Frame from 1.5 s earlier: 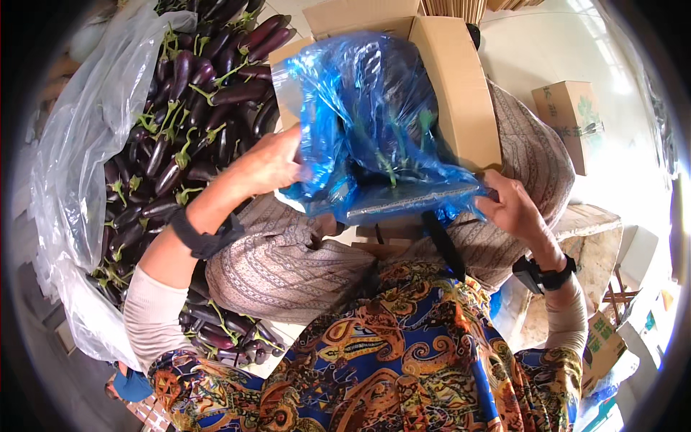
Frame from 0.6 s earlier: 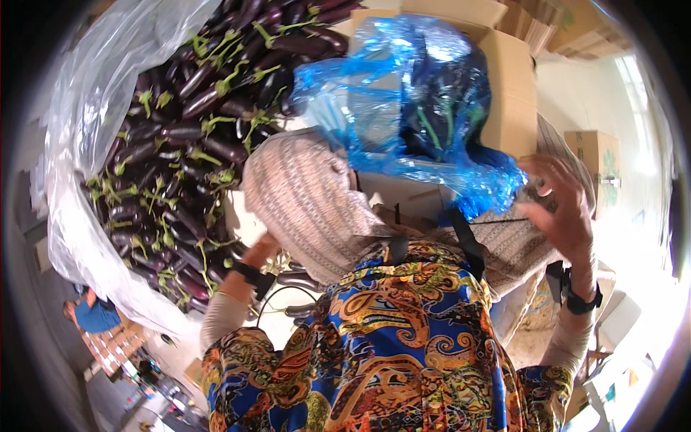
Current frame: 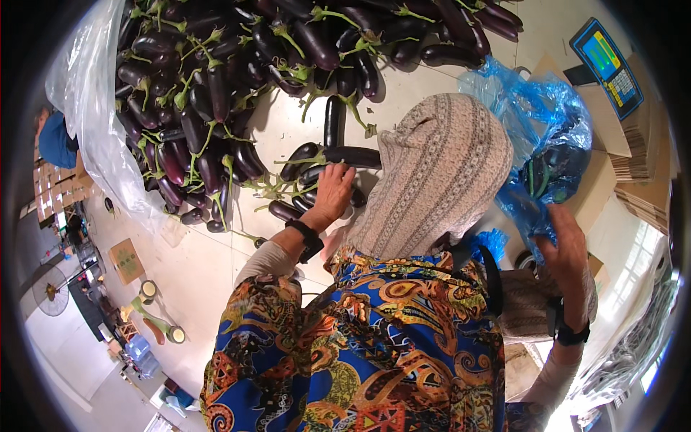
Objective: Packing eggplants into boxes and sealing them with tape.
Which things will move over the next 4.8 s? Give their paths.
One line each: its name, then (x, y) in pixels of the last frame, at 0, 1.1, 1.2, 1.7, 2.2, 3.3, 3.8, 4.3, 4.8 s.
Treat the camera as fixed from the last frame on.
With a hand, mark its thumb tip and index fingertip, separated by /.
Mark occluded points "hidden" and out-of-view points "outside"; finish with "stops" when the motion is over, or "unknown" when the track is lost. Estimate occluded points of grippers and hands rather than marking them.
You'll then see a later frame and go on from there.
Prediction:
blue plastic liner bag: (534, 146) (541, 138) (543, 141) (549, 141) (528, 126) (517, 135) (517, 135) (512, 153) (511, 157)
long dark purple eggplant: (352, 158) (301, 166) (297, 171) (302, 180) (302, 180) hidden hidden hidden hidden
left hand: (348, 186)/(354, 170) (301, 176)/(304, 154) (335, 189)/(342, 166) (324, 214)/(331, 207) (387, 189)/(393, 190) (410, 78)/(410, 90) (550, 78)/(559, 53) (530, 165)/(536, 165) (517, 146)/(511, 134)
right hand: (545, 237)/(551, 206) (540, 223)/(540, 210) (541, 223)/(540, 209) (553, 219)/(554, 200) (541, 212)/(548, 180) (583, 268)/(581, 264) (594, 241)/(599, 224) (541, 156)/(543, 134) (512, 176)/(509, 168)

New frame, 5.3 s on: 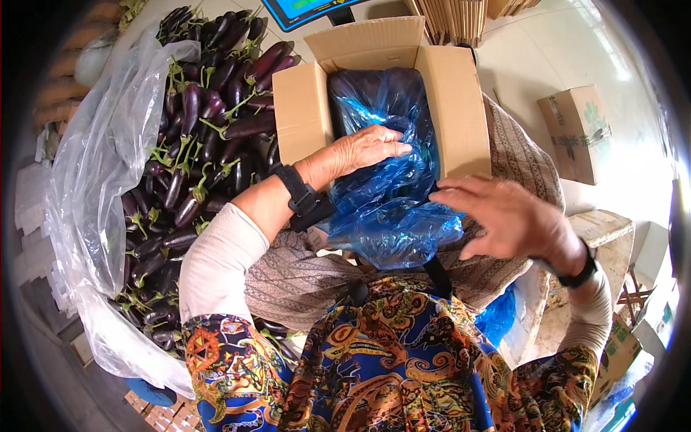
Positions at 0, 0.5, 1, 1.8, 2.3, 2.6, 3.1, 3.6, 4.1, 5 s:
cardboard box with green print: (383, 130) (383, 130) (383, 130) (383, 130) (383, 130) (383, 130) (372, 141) (378, 137) (379, 137) (385, 136)
blue plastic liner bag: (387, 173) (385, 162) (377, 154) (374, 141) (378, 137) (385, 137) (361, 158) (359, 125) stops
left hand: (407, 155)/(398, 150) (410, 140)/(420, 161) (385, 152)/(382, 155) (315, 158)/(324, 161) (367, 101)/(375, 95) (371, 37)/(384, 12) (364, 107)/(384, 85) (378, 121)/(385, 83) (378, 165)/(385, 90) (368, 98)/(340, 50)
right hand: (459, 235)/(435, 196) (432, 140)/(429, 139) (413, 153)/(410, 129) (392, 164)/(381, 158) (393, 162)/(382, 156) (388, 148)/(378, 131) (395, 150)/(391, 128) (403, 201)/(417, 177) (470, 142)/(486, 113) (404, 180)/(398, 141)

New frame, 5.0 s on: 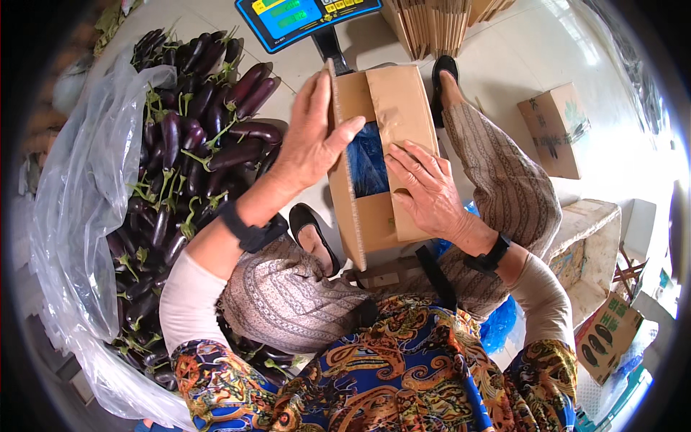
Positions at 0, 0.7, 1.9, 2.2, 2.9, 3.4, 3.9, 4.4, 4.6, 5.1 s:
cardboard box with green print: (383, 162) (373, 157) (375, 140) (368, 137) (366, 142) (378, 144) stops
yellow tape dispenser: hidden hidden (507, 179) (500, 184) (514, 111) (360, 105) (368, 102) (359, 104) (335, 112) (371, 114)
left hand: (361, 124)/(328, 74) (376, 106)/(366, 64) (355, 78)/(344, 51) (353, 83)/(341, 55) (364, 80)/(346, 54) (364, 77)/(356, 53) (304, 107)/(322, 118) (306, 104)/(319, 120) (296, 115)/(307, 132) (273, 154)/(282, 166)
right hand: (398, 200)/(391, 163) (407, 198)/(414, 161) (507, 191)/(514, 184) (499, 191)/(507, 174) (521, 123)/(512, 107) (396, 128)/(371, 67) (395, 129)/(370, 78) (387, 130)/(362, 79) (371, 131)/(345, 79) (406, 138)/(378, 86)

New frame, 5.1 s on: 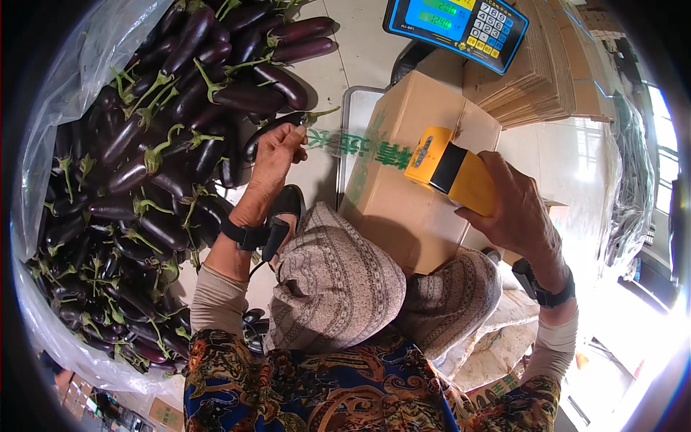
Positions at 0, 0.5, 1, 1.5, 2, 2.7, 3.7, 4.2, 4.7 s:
cardboard box with green print: (416, 175) (416, 175) (416, 175) (416, 183) (415, 182) (407, 185) (396, 163) stops
yellow tape dispenser: (451, 171) (448, 175) (436, 173) (441, 177) (489, 208) (479, 216) (427, 161) (394, 145) (396, 144)
left hand: (304, 127)/(305, 145) (361, 152)/(355, 152) (357, 129)/(356, 124) (458, 126)/(462, 100) (452, 121)/(463, 96) (388, 146)/(386, 143) (275, 262)/(275, 253) stops
right hand: (464, 210)/(480, 157) (464, 208)/(476, 163) (460, 208)/(471, 161) (469, 206)/(475, 166) (499, 231)/(511, 200) (476, 233)/(492, 208) (447, 191)/(464, 160) (418, 172)/(434, 141) (417, 176)/(433, 142)

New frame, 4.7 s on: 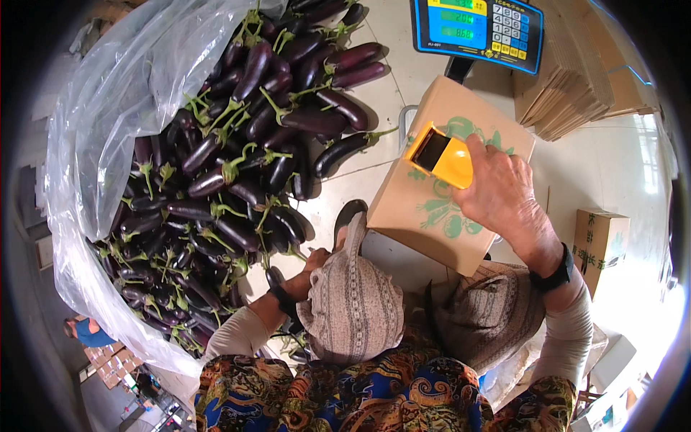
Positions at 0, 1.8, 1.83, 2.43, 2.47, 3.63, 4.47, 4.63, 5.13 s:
cardboard box with green print: (450, 175) (450, 175) (450, 175) (459, 179) (458, 179) (439, 180) (463, 183) (432, 172) (431, 170)
yellow tape dispenser: (441, 156) (448, 153) (442, 153) (446, 161) (443, 162) (508, 213) (481, 170) (439, 144) (478, 174)
left hand: (337, 273)/(341, 261) (337, 272)/(336, 262) (334, 266)/(331, 261) (440, 114)/(431, 97) (439, 117)/(429, 98) (410, 116)/(424, 134) (438, 140)/(441, 112) (399, 140)/(407, 119) (414, 115)/(404, 110)
right hand: (462, 185)/(475, 151) (466, 174)/(475, 140) (464, 174)/(473, 139) (472, 189)/(479, 154) (470, 189)/(477, 153) (505, 229)/(519, 210) (498, 202)/(514, 167) (469, 179)/(475, 142) (501, 206)/(513, 176)

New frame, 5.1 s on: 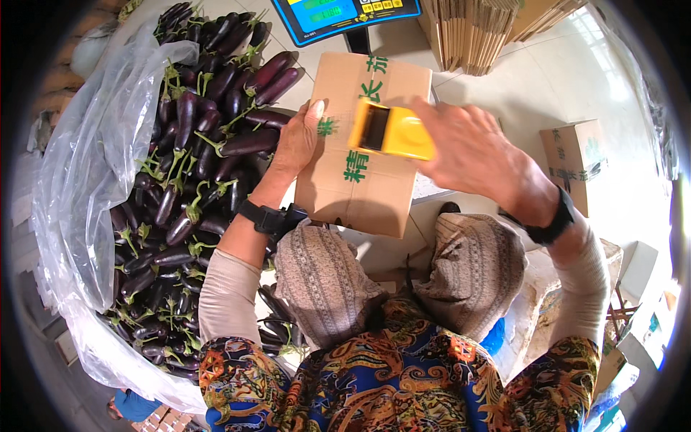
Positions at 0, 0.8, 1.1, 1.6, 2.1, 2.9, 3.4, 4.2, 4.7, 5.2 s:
cardboard box with green print: (362, 146) (354, 144) (353, 144) (424, 156) (407, 169) (400, 149) (414, 156) (424, 157) stops
yellow tape dispenser: (391, 131) (467, 177) (435, 149) (542, 156) (486, 148) (545, 189) (511, 170) (438, 119) (438, 139) (427, 142)
left hand: (319, 104)/(317, 102) (311, 105)/(310, 108) (312, 104)/(310, 106) (474, 172)/(451, 100) (335, 142)/(328, 148) (337, 85)/(327, 78) (348, 95)/(343, 87) (364, 83)/(394, 109) (252, 123)/(259, 132) (280, 128)/(285, 141)
right hand: (427, 152)/(429, 118) (475, 194)/(485, 172) (432, 158)/(434, 152) (553, 145)/(544, 142) (491, 140)/(479, 132) (570, 184)/(531, 153) (524, 160)/(508, 144) (433, 161)/(454, 103) (448, 174)/(465, 127) (443, 173)/(451, 125)

